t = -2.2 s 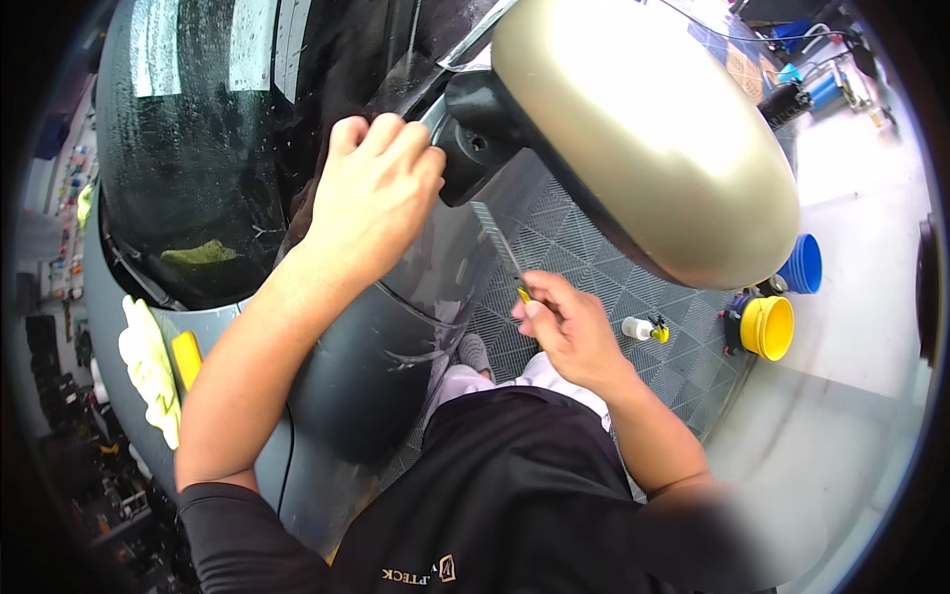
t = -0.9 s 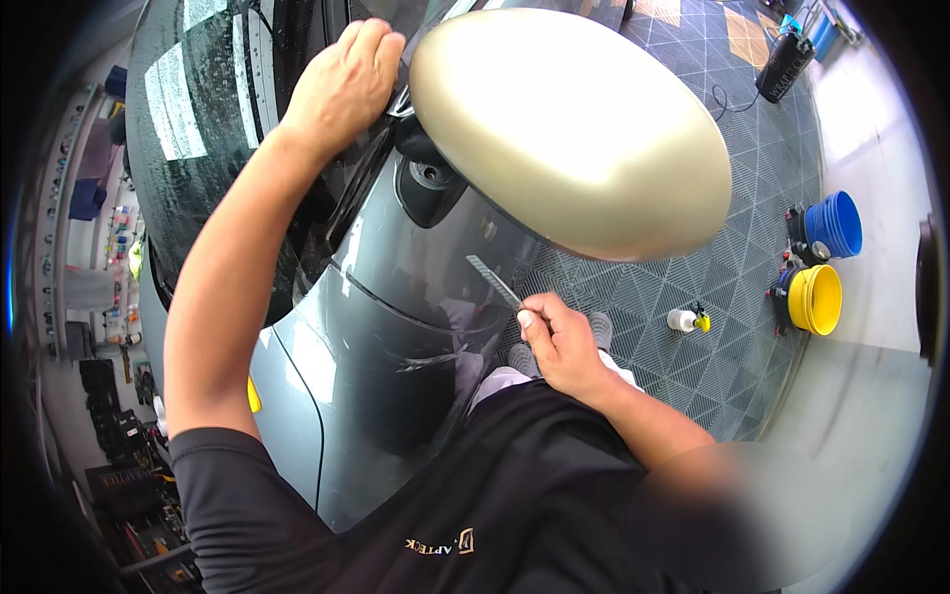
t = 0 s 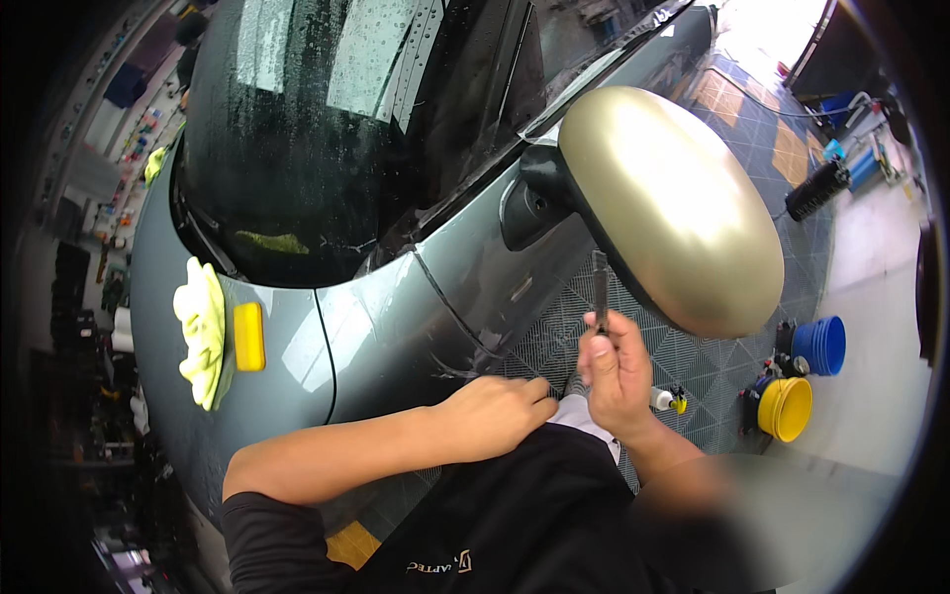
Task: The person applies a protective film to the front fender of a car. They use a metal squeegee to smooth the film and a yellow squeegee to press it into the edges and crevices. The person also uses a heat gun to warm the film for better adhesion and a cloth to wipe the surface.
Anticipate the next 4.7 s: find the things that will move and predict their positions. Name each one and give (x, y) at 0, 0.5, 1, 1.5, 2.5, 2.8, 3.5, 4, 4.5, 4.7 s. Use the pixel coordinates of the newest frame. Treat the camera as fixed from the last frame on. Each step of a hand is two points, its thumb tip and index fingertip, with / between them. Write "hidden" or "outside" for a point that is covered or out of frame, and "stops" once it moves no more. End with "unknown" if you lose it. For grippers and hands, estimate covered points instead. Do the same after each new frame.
metal snap-off utility knife: (601, 307) (508, 283) (483, 225) (501, 200) (505, 199) (507, 214) (492, 267) (490, 220) (481, 216) (470, 215)
strip of clear protective film: (453, 200) (443, 190) (431, 194) (445, 192) (446, 198) (441, 200) (431, 207) (437, 196) (437, 194) (421, 193)
left hand: (522, 425)/(534, 414) (488, 135)/(504, 133) (498, 131)/(504, 126) (518, 128)/(517, 118) (515, 126)/(524, 112) (512, 132)/(512, 117) (488, 162)/(500, 147) (496, 138)/(514, 133) stops
right hand: (590, 343)/(584, 314) (496, 307)/(482, 298) (471, 238)/(484, 226) (489, 209)/(503, 204) (492, 208)/(506, 204) (494, 223)/(506, 217) (476, 291)/(490, 272) (473, 232)/(499, 214) (467, 232)/(494, 212) (465, 235)/(490, 212)

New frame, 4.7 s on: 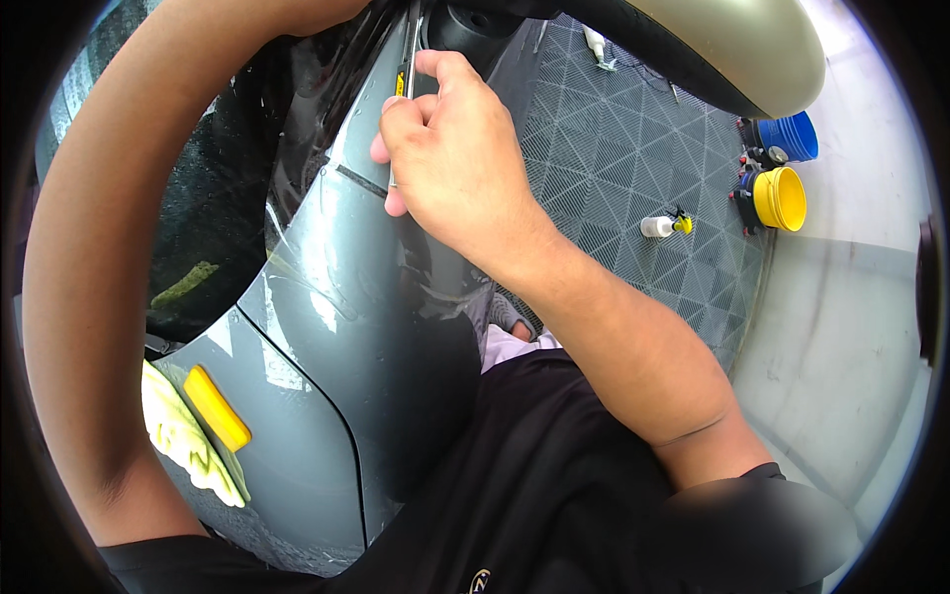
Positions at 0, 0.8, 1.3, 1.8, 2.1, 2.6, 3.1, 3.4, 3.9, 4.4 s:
metal snap-off utility knife: (404, 83) (427, 80) (423, 86) (420, 85) (411, 82) (413, 82) (401, 94) (394, 107) (389, 124) (361, 165)
strip of clear protective film: (327, 97) (349, 89) (348, 88) (341, 91) (336, 90) (339, 93) (337, 93) (339, 86) (351, 84) (350, 88)
right hand: (410, 105)/(428, 73) (424, 104)/(438, 75) (415, 109)/(433, 80) (412, 111)/(429, 88) (407, 110)/(424, 80) (414, 110)/(428, 82) (393, 120)/(418, 91) (385, 135)/(410, 105) (374, 158)/(402, 140) (348, 202)/(375, 188)

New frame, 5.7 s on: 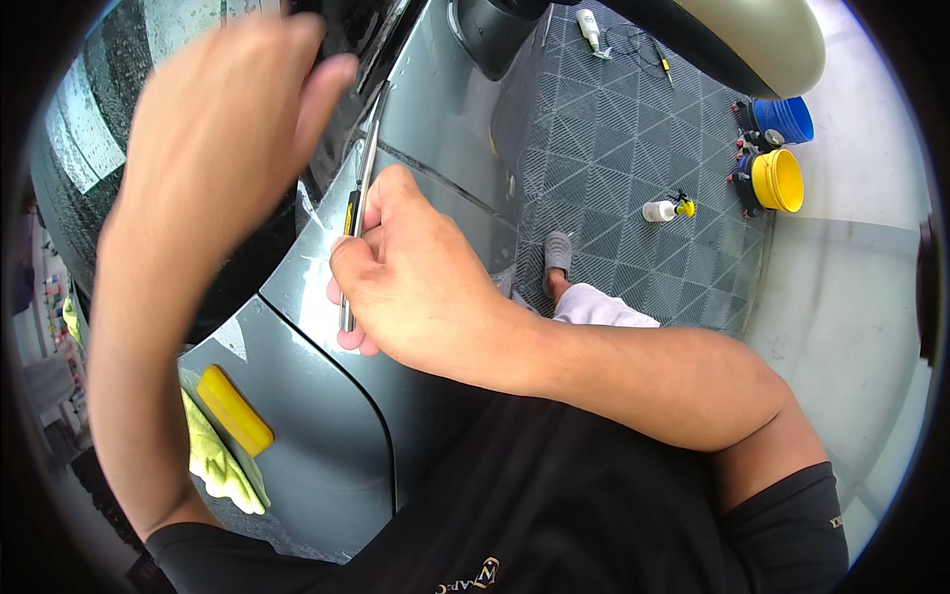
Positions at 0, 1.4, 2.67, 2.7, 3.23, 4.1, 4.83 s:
metal snap-off utility knife: (358, 202) (354, 229) (326, 250) (325, 248) (359, 267) (478, 169) (487, 107)
strip of clear protective film: (361, 82) (345, 105) (347, 116) (348, 110) (352, 131) (343, 69) outside
left hand: (332, 71)/(288, 76) (335, 136)/(301, 167) (332, 142)/(307, 166) (334, 144)/(309, 166) (332, 206)/(321, 206) (331, 117)/(310, 91) outside
right hand: (350, 245)/(367, 238) (338, 278)/(360, 268) (301, 294)/(326, 288) (302, 294)/(326, 289) (349, 293)/(355, 307) (480, 196)/(466, 193) (489, 146)/(465, 134)

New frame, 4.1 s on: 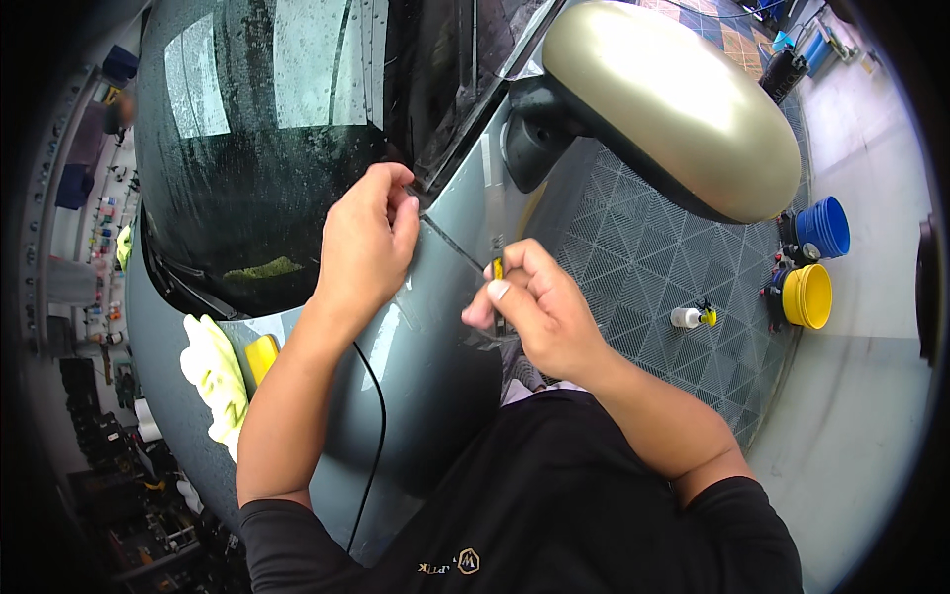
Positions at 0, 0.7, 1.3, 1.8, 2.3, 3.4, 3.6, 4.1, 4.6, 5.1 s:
metal snap-off utility knife: (497, 264) (522, 218) (878, 213) outside outside (551, 24) (531, 45) (527, 84) stops
strip of clear protective film: (430, 160) (447, 82) (462, 46) (438, 95) (438, 95) (474, 109) (488, 121) (481, 124) (482, 102) (509, 81)
left hand: (415, 203)/(405, 180) (388, 22)/(384, 20) (481, 96)/(470, 73) (814, 191)/(794, 142) (780, 157)/(757, 124) (479, 124)/(460, 88) (485, 142)/(472, 113) (473, 146)/(457, 95) (476, 136)/(473, 120) (492, 116)/(498, 113)
right hand: (493, 282)/(486, 278) (515, 247)/(503, 234) (853, 252)/(845, 209) outside outside (588, 37)/(562, 29) (579, 51)/(562, 45) (538, 52)/(567, 53) (539, 53)/(556, 48) (565, 56)/(563, 44)

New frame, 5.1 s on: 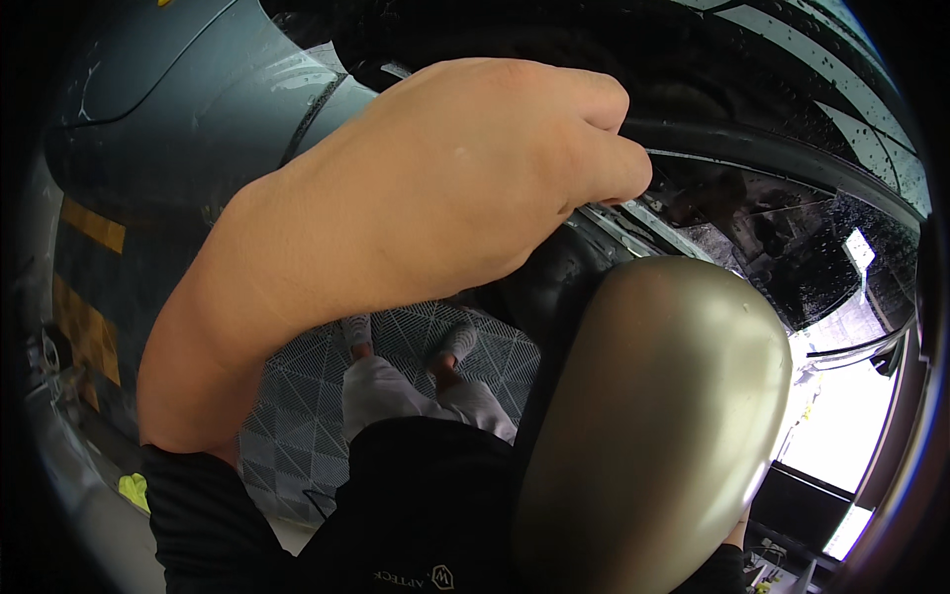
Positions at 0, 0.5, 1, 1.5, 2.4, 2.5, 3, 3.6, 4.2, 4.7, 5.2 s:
metal snap-off utility knife: (629, 241) (636, 241) (633, 236) (634, 241) (631, 243) (626, 241) (650, 256) (637, 280) (629, 310) (636, 309) (647, 309)
strip of clear protective film: (631, 211) (638, 209) (626, 189) (630, 194) (644, 201) (637, 199) (651, 211) (631, 215) (634, 263) (648, 269) (662, 263)
left hand: (566, 177)/(572, 187) (612, 167)/(607, 168) (556, 159)/(591, 147) (575, 161)/(598, 153) (613, 171)/(622, 164) (606, 165)/(615, 158) (591, 158)/(594, 151) (535, 146)/(551, 140) (544, 244)/(572, 232) (558, 227)/(584, 220) (555, 210)/(584, 202)
right hand: (667, 299)/(678, 295) (655, 327)/(679, 294) (650, 329)/(680, 282) (648, 333)/(676, 281) (651, 341)/(681, 282) (649, 339)/(677, 278) (648, 331)/(675, 269) (650, 319)/(664, 263) (655, 340)/(658, 298) (666, 338)/(665, 296) (678, 338)/(678, 295)

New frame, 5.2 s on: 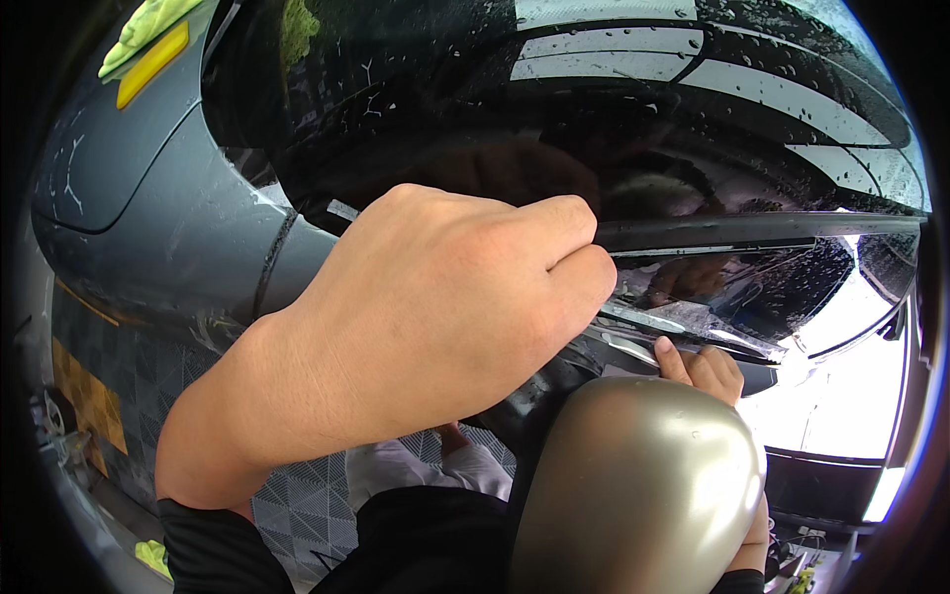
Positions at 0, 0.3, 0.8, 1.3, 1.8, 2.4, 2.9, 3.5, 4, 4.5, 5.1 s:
metal snap-off utility knife: (635, 349) (646, 352) (655, 350) (684, 317) (734, 338) (763, 469) hidden hidden hidden hidden hidden
strip of clear protective film: (638, 315) (648, 315) (657, 313) (634, 303) (754, 320) (256, 460) hidden hidden hidden hidden hidden
left hand: (532, 282)/(558, 271) (540, 281)/(565, 266) (540, 269)/(567, 258) (559, 286)/(571, 276) (706, 293)/(699, 288) (249, 466)/(255, 459) unknown
right hand: (670, 370)/(662, 332) (683, 370)/(671, 335) (686, 367)/(677, 332) (686, 350)/(694, 325) (716, 370)/(726, 347) (761, 473)/(747, 462) (509, 504)/(511, 496) (340, 512)/(343, 512) (297, 520)/(302, 510) (272, 523)/(282, 508) (250, 506)/(258, 502)

